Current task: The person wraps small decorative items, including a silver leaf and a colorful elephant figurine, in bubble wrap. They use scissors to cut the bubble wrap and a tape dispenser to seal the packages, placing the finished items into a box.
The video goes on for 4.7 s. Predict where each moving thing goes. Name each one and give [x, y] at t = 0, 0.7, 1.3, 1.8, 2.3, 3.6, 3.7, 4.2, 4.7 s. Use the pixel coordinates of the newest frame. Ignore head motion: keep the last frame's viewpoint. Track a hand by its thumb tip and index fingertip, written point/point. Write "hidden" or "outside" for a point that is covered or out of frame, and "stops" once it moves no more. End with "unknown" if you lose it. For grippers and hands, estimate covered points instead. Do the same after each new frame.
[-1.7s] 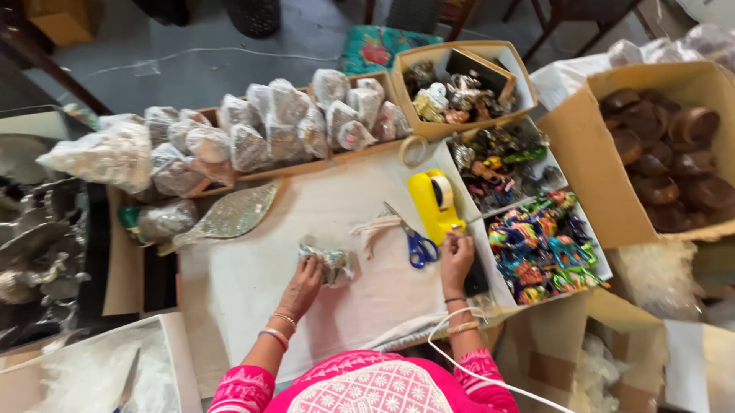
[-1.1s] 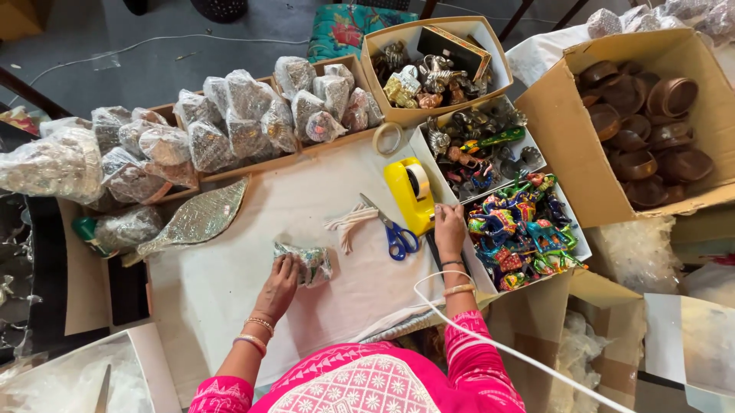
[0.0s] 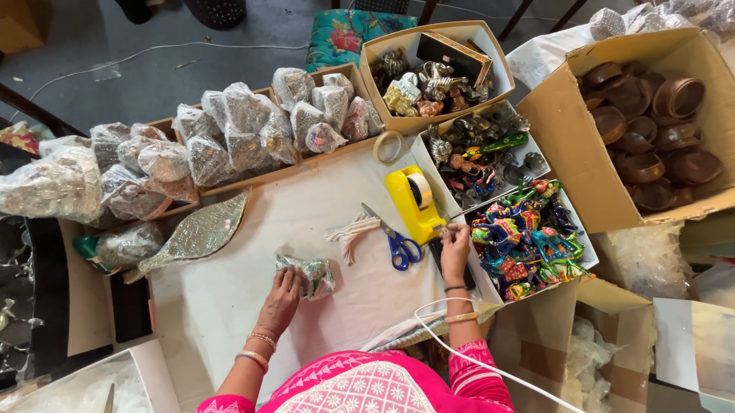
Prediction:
left hand: [293, 290]/[297, 269] [299, 293]/[299, 270] [304, 294]/[298, 270] stops

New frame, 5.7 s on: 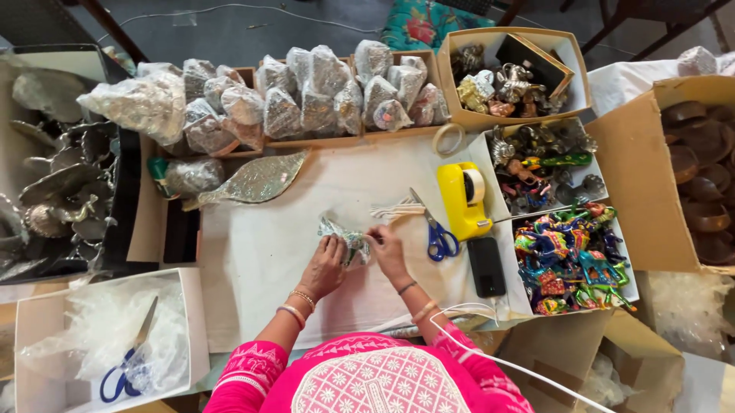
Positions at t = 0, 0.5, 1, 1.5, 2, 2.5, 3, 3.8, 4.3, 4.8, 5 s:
left hand: [342, 265]/[340, 240] [341, 267]/[340, 251] [337, 241]/[341, 228] [335, 241]/[342, 227] [339, 243]/[341, 230] [343, 243]/[344, 229] [357, 227]/[357, 214] [469, 228]/[475, 214] [475, 218]/[485, 214] stops
right hand: [364, 237]/[368, 235] [342, 236]/[346, 232] [346, 239]/[348, 232] [347, 246]/[347, 232] [349, 247]/[350, 235] [348, 246]/[353, 234] [483, 231]/[483, 226] [484, 220]/[482, 218] stops

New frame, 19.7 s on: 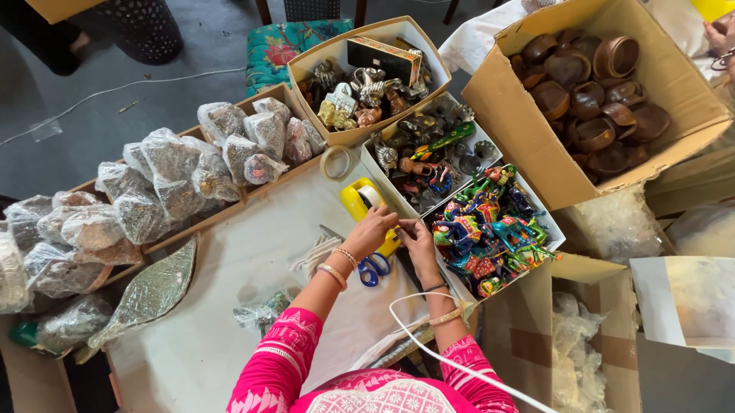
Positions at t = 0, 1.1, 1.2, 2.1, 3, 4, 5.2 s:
small green figurine in bubble wrap: [263, 313] [263, 313] [263, 313] [263, 313] [263, 313] [275, 316] [282, 314]
strip of clear tape: hidden [392, 238] [394, 239] [384, 261] [331, 310] hidden hidden
left hand: [388, 230]/[393, 226] [389, 243]/[386, 235] [389, 245]/[387, 240] [363, 290]/[359, 288] [264, 356]/[260, 350] [288, 309]/[284, 295] [281, 319]/[281, 301]
right hand: [397, 230]/[398, 222] [402, 231]/[401, 229] [403, 232]/[401, 229] [405, 240]/[410, 238] [401, 271]/[398, 266] [299, 302]/[293, 296] [312, 306]/[308, 302]

